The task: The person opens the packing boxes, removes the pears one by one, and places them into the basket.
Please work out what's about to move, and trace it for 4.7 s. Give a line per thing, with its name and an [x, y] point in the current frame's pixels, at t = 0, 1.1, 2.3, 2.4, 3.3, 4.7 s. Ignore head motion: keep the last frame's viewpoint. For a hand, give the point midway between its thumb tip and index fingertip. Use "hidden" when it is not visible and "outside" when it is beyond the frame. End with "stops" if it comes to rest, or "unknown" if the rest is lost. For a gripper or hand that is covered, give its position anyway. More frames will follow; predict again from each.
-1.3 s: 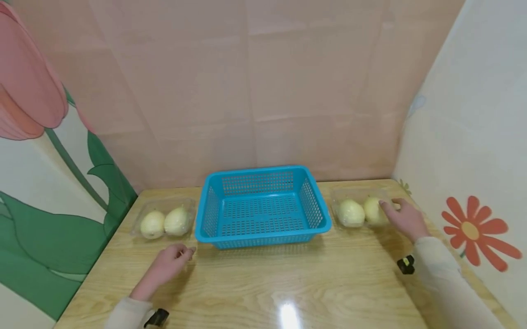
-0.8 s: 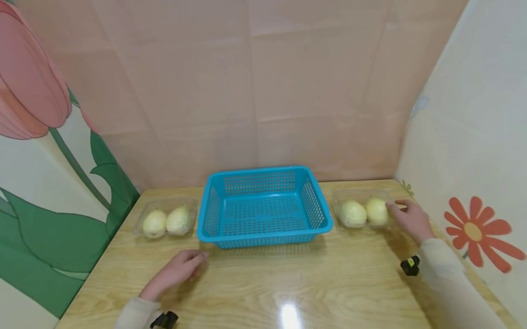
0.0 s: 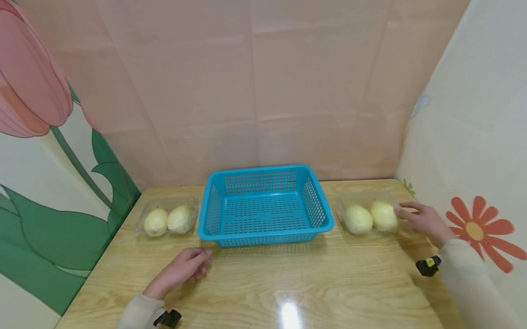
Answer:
clear plastic clamshell box: [370, 214] [364, 250] [308, 269] [304, 268] [283, 271] [280, 267]
pale yellow pear: [384, 215] [375, 246] [322, 266] [318, 266] [298, 269] [296, 261]
pale yellow pear: [357, 219] [350, 258] [292, 273] [287, 271] [267, 272] [263, 265]
left hand: [220, 258] [226, 259] [250, 273] [253, 273] [257, 267] [256, 281]
right hand: [409, 207] [397, 238] [353, 268] [348, 269] [327, 275] [268, 283]

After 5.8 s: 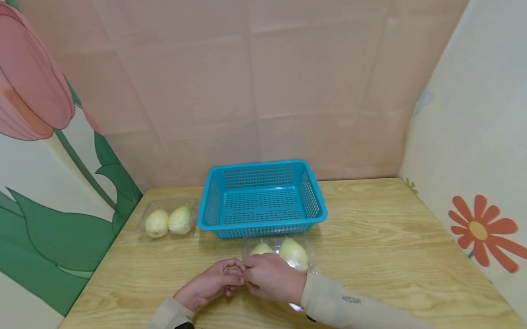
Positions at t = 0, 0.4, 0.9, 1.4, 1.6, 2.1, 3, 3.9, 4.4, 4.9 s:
right hand: [259, 284] [261, 284] [263, 285] [258, 280] [258, 281] [270, 279] [286, 273] [295, 270] [296, 259] [294, 249]

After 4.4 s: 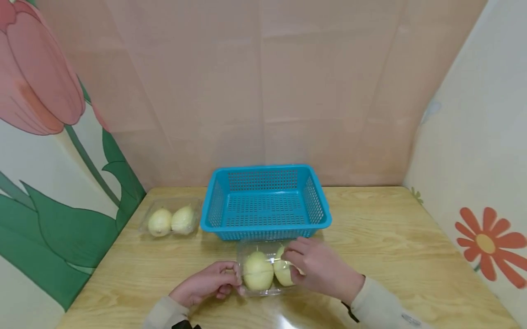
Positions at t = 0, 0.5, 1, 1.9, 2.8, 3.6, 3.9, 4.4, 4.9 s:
pale yellow pear: [287, 267] [287, 267] [287, 267] [287, 263] [285, 263] [298, 267] [314, 266] [326, 252] [324, 233]
left hand: [249, 284] [249, 284] [248, 284] [248, 270] [248, 264] [243, 268] stops
right hand: [298, 264] [297, 254] [302, 266] [295, 265] [292, 265] [303, 268] [319, 268] [331, 254] [330, 235]

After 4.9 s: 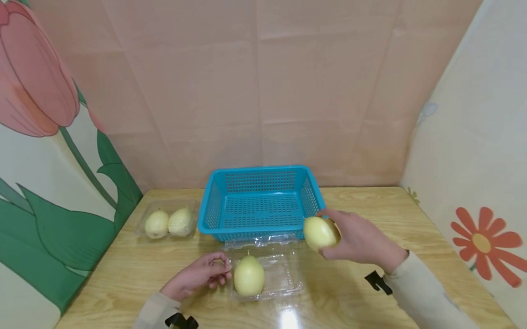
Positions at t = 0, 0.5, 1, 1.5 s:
pale yellow pear: [320, 234] [311, 212] [300, 193] [287, 180]
right hand: [327, 236] [318, 213] [308, 195] [297, 180]

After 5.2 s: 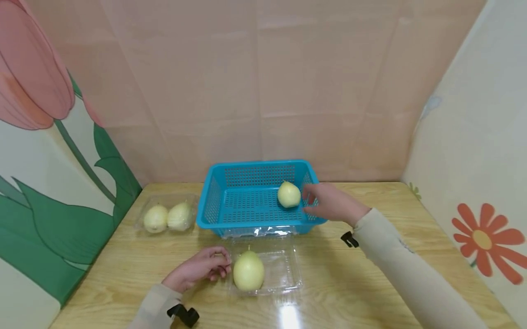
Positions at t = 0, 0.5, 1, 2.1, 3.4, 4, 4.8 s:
right hand: [313, 208] [311, 259] [282, 268] [259, 270] [251, 275] [253, 277] [265, 277]

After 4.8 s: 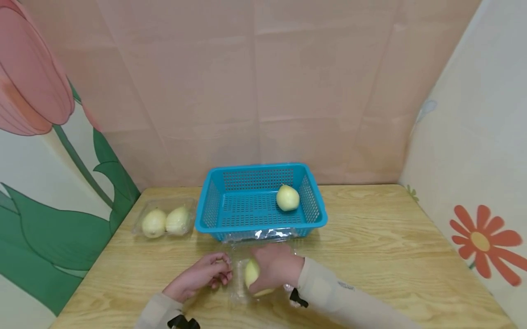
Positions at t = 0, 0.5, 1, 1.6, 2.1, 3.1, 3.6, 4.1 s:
pale yellow pear: [258, 276] [266, 275] [282, 272] [302, 270] [313, 257] [308, 216] [298, 200] [290, 198]
right hand: [263, 280] [270, 275] [286, 270] [305, 269] [315, 255] [310, 212] [302, 191] [295, 196]

